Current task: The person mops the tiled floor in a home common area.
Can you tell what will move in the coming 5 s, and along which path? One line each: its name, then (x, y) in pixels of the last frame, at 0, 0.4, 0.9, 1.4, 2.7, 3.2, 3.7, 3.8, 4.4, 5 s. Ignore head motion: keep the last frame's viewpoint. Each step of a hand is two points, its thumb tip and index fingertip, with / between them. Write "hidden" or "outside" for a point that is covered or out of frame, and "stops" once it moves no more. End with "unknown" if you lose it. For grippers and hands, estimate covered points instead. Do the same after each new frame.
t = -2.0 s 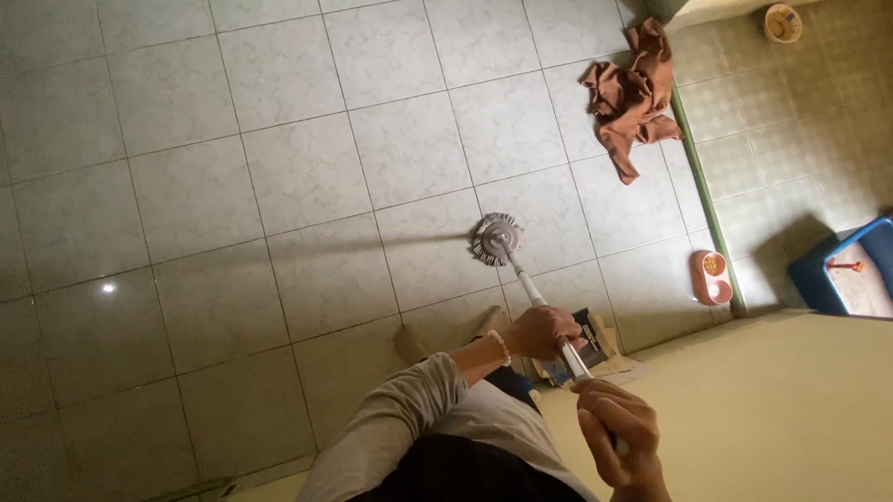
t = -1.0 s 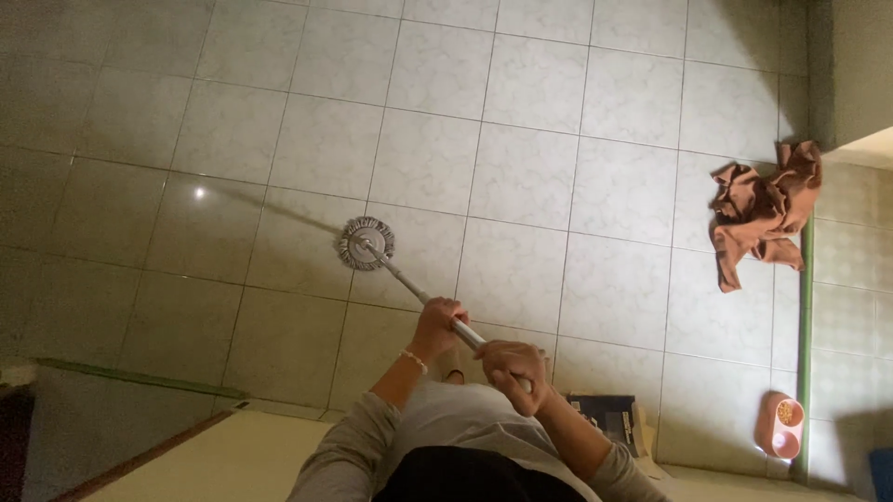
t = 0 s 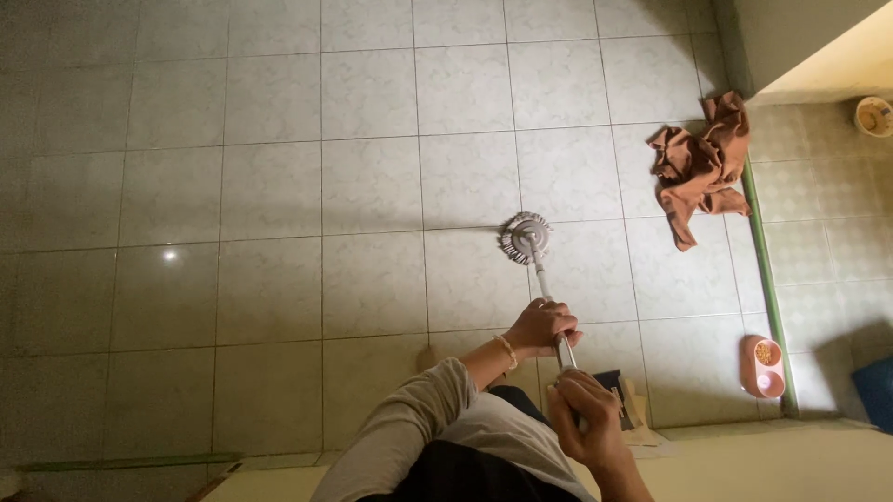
spin mop with round head and metal handle: (544, 286) (515, 277) (402, 269) (358, 312) (399, 439) (380, 473) (291, 462) (281, 462) (255, 477) (350, 454)
left hand: (577, 334)/(562, 336) (546, 324)/(534, 326) (447, 296)/(441, 295) (434, 300)/(425, 308) (415, 340)/(428, 361) (410, 386)/(421, 399) (334, 419)/(333, 425) (321, 421)/(320, 426) (309, 426)/(308, 434) (418, 416)/(419, 433)
right hand: (560, 389)/(562, 396) (530, 379)/(532, 390) (441, 355)/(452, 358) (470, 311)/(480, 329) (402, 331)/(419, 332) (458, 432)/(457, 411) (384, 478)/(394, 461) (366, 473)/(376, 460) (348, 470)/(360, 474) (461, 496)/(468, 497)

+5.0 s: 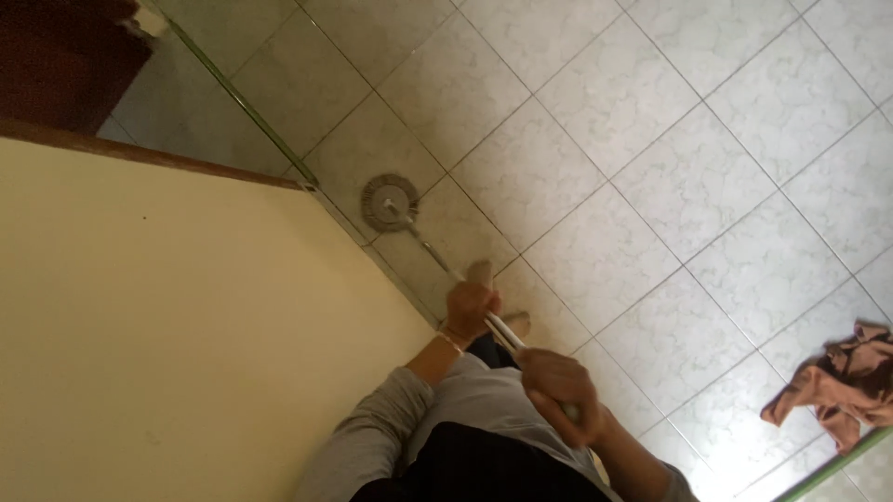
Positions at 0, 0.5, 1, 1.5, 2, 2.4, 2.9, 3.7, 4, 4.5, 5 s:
spin mop with round head and metal handle: (446, 266) (412, 226) (472, 252) (637, 358) (609, 324) (465, 219) (412, 206) (690, 372) (709, 389) (595, 288) (530, 225)
left hand: (499, 293)/(487, 305) (446, 247)/(436, 256) (527, 292)/(511, 293) (695, 462)/(692, 447) (625, 413)/(607, 394) (498, 279)/(487, 279) (454, 246)/(440, 247) (658, 425)/(644, 411) (666, 438)/(655, 423) (599, 338)/(591, 331) (546, 261)/(534, 253)
right hand: (536, 392)/(535, 397) (481, 330)/(486, 333) (572, 367)/(571, 373) outside outside (528, 336)/(517, 321) (470, 295)/(467, 306) outside outside (684, 454)/(655, 442) (590, 345)/(576, 349)

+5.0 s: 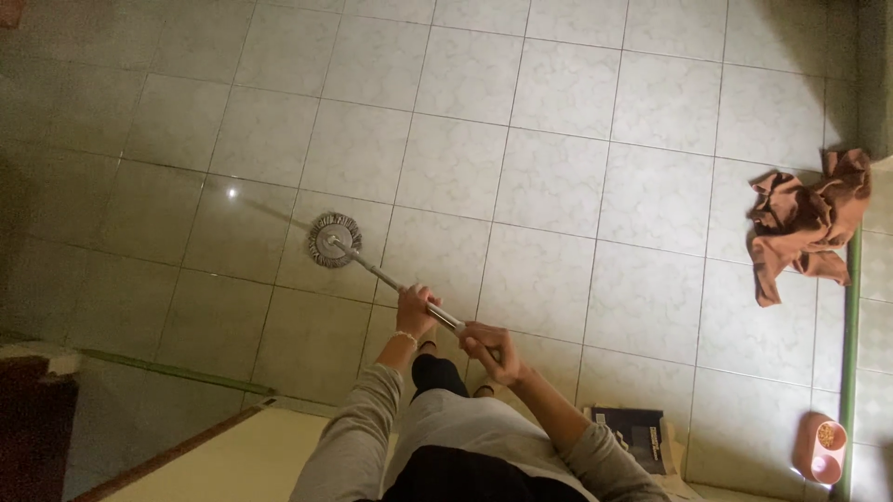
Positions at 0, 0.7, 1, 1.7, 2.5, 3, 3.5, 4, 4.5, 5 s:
spin mop with round head and metal handle: (391, 282) (575, 307) (614, 353) (495, 304) (456, 240) (432, 210) (386, 266) (385, 237) (401, 38) (415, 34)
left hand: (442, 297)/(429, 299) (608, 384)/(600, 368) (622, 438)/(609, 418) (541, 369)/(526, 363) (492, 295)/(486, 295) (470, 259)/(461, 257) (466, 279)/(449, 281) (460, 242)/(450, 243) (449, 105)/(441, 106) (450, 110)/(441, 105)
right hand: (470, 338)/(467, 350) (640, 443)/(619, 456) (637, 497)/outside (579, 449)/(565, 452) (466, 352)/(470, 360) (442, 306)/(445, 312) (518, 227)/(506, 251) (491, 186)/(488, 206) (409, 64)/(427, 80) (430, 63)/(427, 79)

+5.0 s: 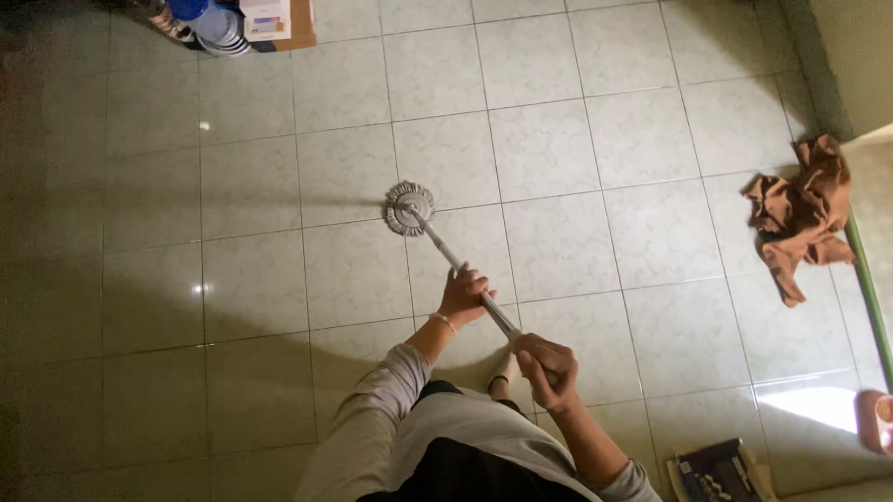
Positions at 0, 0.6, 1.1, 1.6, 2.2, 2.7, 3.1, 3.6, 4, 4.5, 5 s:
spin mop with round head and metal handle: (452, 259) (492, 342) (448, 253) (493, 344) (502, 295) (503, 254) (507, 330) (487, 286) (485, 252) (482, 320) (453, 221)
left hand: (493, 293)/(483, 291) (541, 407)/(523, 396) (474, 302)/(466, 294) (532, 422)/(513, 407) (517, 350)/(513, 337) (510, 321)/(528, 290) (540, 423)/(532, 402) (515, 338)/(504, 339) (514, 310)/(505, 300) (524, 396)/(511, 386) (485, 271)/(475, 263)
right hand: (527, 350)/(527, 365) outside (467, 367)/(466, 376) outside (505, 431)/(504, 437) (512, 338)/(502, 344) (546, 474)/(537, 488) (500, 392)/(503, 389) (507, 349)/(505, 358) (528, 454)/(523, 456) (471, 297)/(476, 309)

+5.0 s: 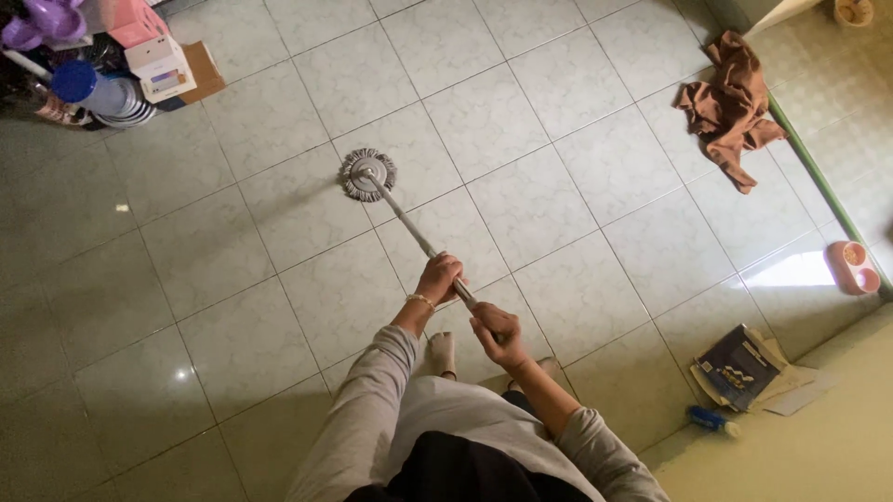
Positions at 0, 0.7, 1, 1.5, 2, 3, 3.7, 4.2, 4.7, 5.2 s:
spin mop with round head and metal handle: (426, 247) (562, 354) (602, 360) (614, 297) (618, 295) (660, 254) (634, 148) (731, 185) (798, 219) (744, 173)
left hand: (470, 280)/(458, 276) (620, 430)/(585, 409) (650, 431)/(622, 411) (637, 327)/(619, 330) (644, 338)/(631, 332) (683, 314)/(671, 312) (644, 201)/(638, 199) (762, 239)/(749, 238) (824, 271)/(803, 273) (743, 217)/(736, 211)
right hand: (476, 318)/(484, 328) outside outside (733, 407)/(722, 407) (730, 400)/(725, 409) (816, 360)/(805, 367) (726, 215)/(724, 224) outside/(880, 253) outside (891, 228)/(874, 250)

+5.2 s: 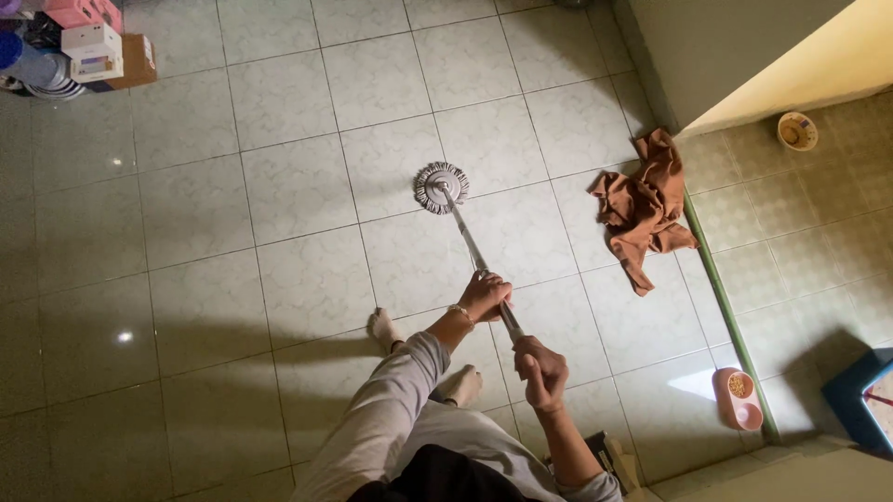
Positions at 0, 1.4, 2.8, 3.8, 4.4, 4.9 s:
spin mop with round head and metal handle: (479, 261) (337, 169) (443, 204) (444, 136) (497, 210) (462, 162)
left hand: (510, 306)/(504, 299) (395, 216)/(380, 210) (505, 249)/(480, 247) (476, 204)/(477, 174) (547, 273)/(533, 264) (505, 209)/(489, 210)
right hand: (529, 355)/(526, 374) (373, 226)/(386, 251) (522, 249)/(515, 261) (478, 188)/(473, 191) (584, 256)/(577, 275) (506, 207)/(497, 214)

